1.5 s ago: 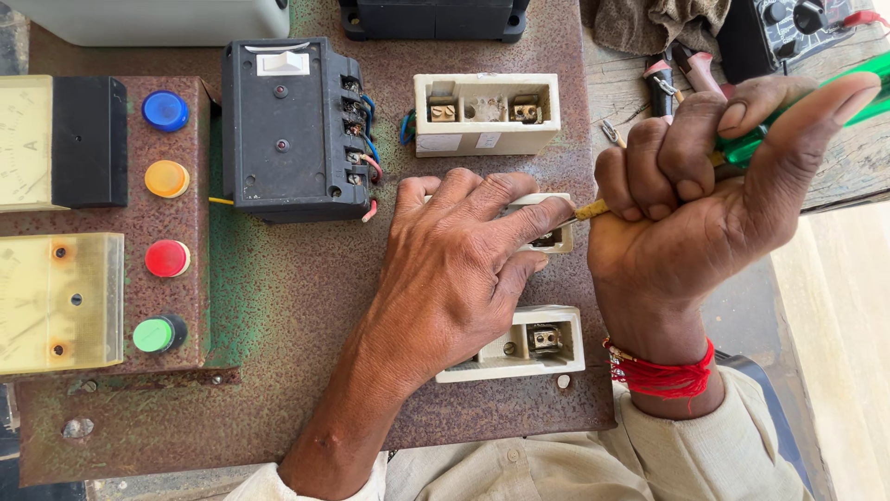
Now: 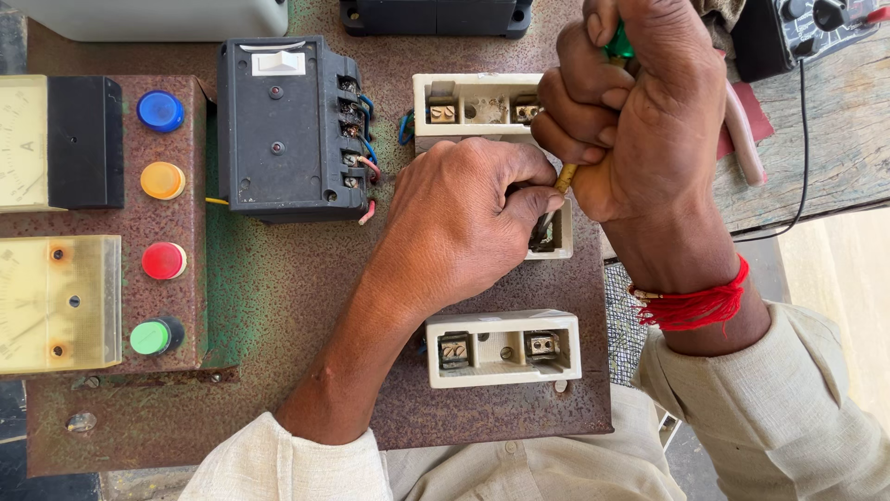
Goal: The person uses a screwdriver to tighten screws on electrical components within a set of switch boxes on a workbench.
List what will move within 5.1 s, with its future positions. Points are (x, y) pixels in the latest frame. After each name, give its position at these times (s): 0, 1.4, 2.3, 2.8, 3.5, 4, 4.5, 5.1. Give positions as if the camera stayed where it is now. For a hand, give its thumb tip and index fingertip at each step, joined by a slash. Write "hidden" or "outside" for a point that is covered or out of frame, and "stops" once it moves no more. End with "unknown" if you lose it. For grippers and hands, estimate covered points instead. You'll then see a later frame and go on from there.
green-handled screwdriver: (617, 50) (617, 35) (629, 44) (666, 61) (719, 61) (702, 79) (689, 49) (642, 47)
right hand: outside/(610, 51) outside/(616, 42) outside/(640, 55) outside/(672, 58) (791, 15)/(706, 91) (786, 26)/(697, 85) outside/(680, 49) outside/(628, 52)

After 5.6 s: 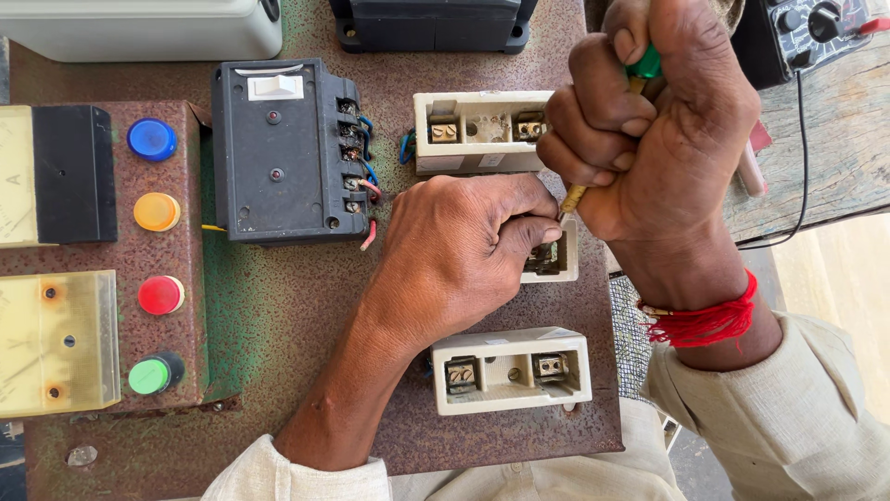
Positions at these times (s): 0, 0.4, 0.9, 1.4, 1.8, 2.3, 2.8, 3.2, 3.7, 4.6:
green-handled screwdriver: (644, 67) (664, 79) (680, 64) (725, 88) (671, 112) (710, 128) (677, 109) (694, 128) (689, 119) (696, 115)
left hand: (553, 231)/(552, 219) (555, 235)/(551, 226) (556, 238)/(550, 226) (550, 240)/(545, 234) (551, 237)/(539, 228) (552, 235)/(540, 230) (549, 237)/(540, 225) (553, 238)/(538, 230) stops
right hand: outside/(637, 69) outside/(670, 93) (741, 22)/(677, 109) (723, 76)/(702, 149) (767, 62)/(650, 135) (808, 117)/(683, 163) (753, 64)/(675, 154) (773, 93)/(680, 168) (768, 89)/(678, 166) (766, 80)/(677, 156)

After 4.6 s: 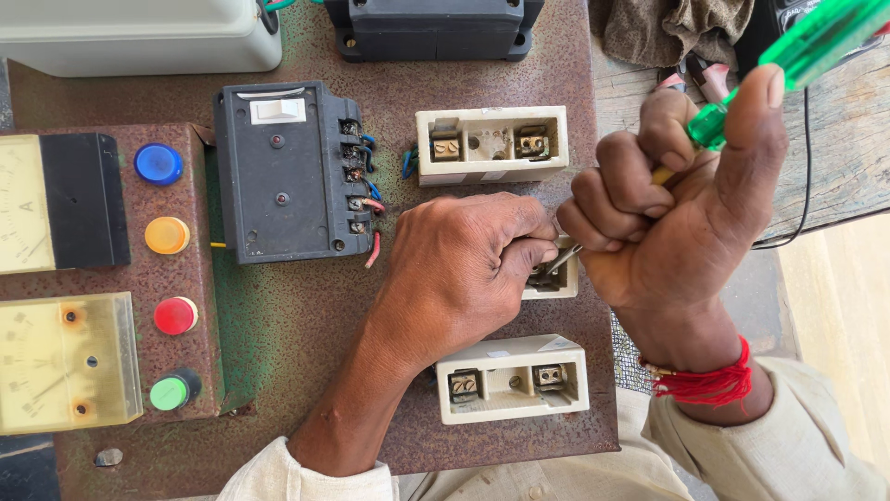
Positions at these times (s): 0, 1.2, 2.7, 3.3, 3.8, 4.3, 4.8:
green-handled screwdriver: (706, 128) (804, 155) (639, 217) (524, 194) (389, 258) (382, 399) (352, 384)
left hand: (547, 247)/(542, 244) (530, 237)/(539, 224) (550, 265)/(534, 236) (540, 252)/(531, 224) (516, 253)/(508, 237) (281, 467)/(264, 311) (189, 459)/(333, 421)
right hand: (780, 92)/(685, 172) outside/(763, 201) (590, 238)/(569, 260) (554, 187)/(529, 250) (353, 342)/(431, 316) outside/(349, 369) (324, 445)/(353, 351)

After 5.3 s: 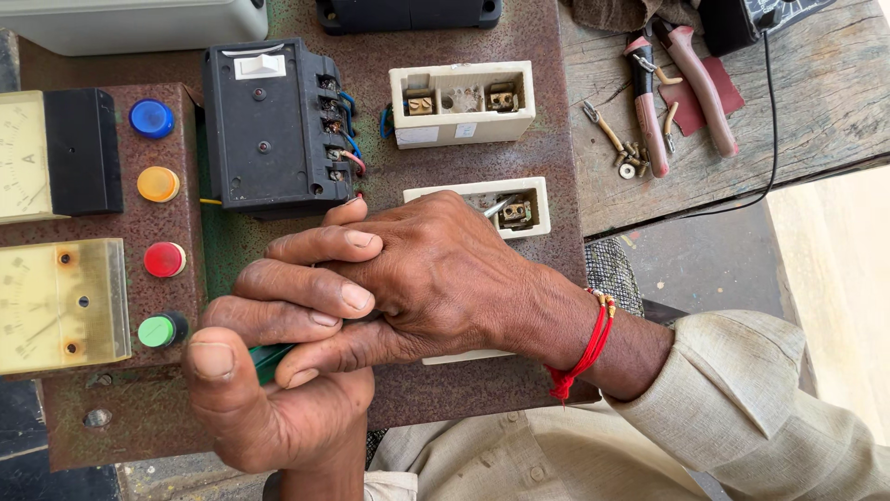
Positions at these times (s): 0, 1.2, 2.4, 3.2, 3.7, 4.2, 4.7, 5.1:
green-handled screwdriver: (299, 341) (310, 342) (288, 328) (285, 322) (281, 335) (282, 314) (455, 39) outside
left hand: (205, 348)/(325, 339) (220, 346)/(331, 346) (208, 329)/(321, 333) (214, 319)/(323, 333) (216, 320)/(323, 331) (206, 300)/(316, 314) (176, 171)/(347, 47) (482, 118)/(490, 53)
right hand: (316, 375)/(356, 302) (325, 383)/(350, 304) (304, 368)/(342, 299) (309, 364)/(343, 297) (312, 367)/(343, 298) (309, 349)/(342, 288) (506, 38)/(470, 119) outside

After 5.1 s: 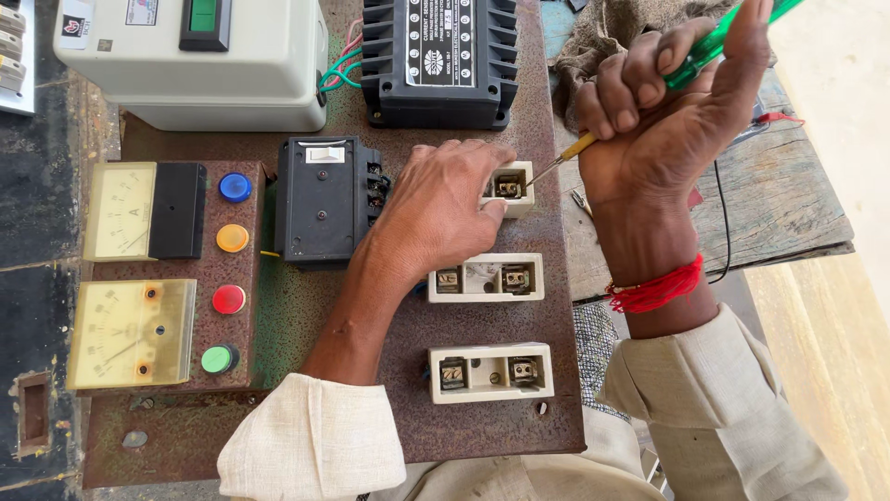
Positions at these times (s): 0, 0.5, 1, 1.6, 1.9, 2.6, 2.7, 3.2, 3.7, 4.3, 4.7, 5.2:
green-handled screwdriver: (679, 75) (664, 100) (657, 108) (657, 97) (657, 107) (654, 97) (656, 109) (656, 79) (644, 116) (647, 110) (646, 116) (660, 118)
left hand: (497, 205)/(505, 157) (503, 209)/(533, 164) (504, 208)/(532, 161) (537, 166)/(540, 146) (535, 165)/(539, 141) (526, 167)/(529, 144) (526, 167)/(531, 143) (527, 169)/(534, 148) (528, 175)/(534, 151) (530, 180)/(534, 158) (527, 171)/(540, 157) (500, 181)/(540, 164)
right hand: (767, 42)/(670, 107) (721, 73)/(646, 118) (691, 48)/(643, 123) (678, 40)/(638, 110) (687, 43)/(641, 117) (671, 27)/(633, 113) (684, 39)/(638, 116) (654, 16)/(624, 96) (668, 63)/(631, 122) (653, 53)/(628, 116) (665, 62)/(635, 123) (685, 58)/(654, 122)

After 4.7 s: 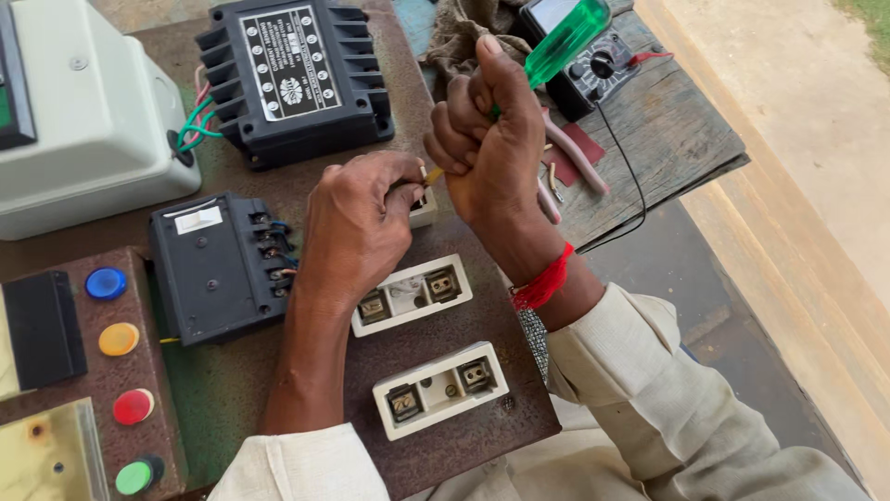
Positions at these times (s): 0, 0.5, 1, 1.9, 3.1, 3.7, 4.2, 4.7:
green-handled screwdriver: (503, 103) (517, 101) (526, 105) (508, 113) (523, 103) (511, 117) (493, 96) (503, 98)
left hand: (413, 186)/(422, 168) (390, 203)/(425, 174) (389, 200)/(423, 174) (389, 200)/(424, 174) (395, 201)/(425, 179) (395, 208)/(423, 178) (397, 211)/(427, 179) (396, 202)/(425, 171)
right hand: (501, 45)/(497, 111) (517, 37)/(514, 105) (529, 39)/(522, 108) (508, 56)/(507, 130) (518, 42)/(517, 107) (478, 74)/(501, 131) (456, 64)/(483, 110) (499, 46)/(495, 131)

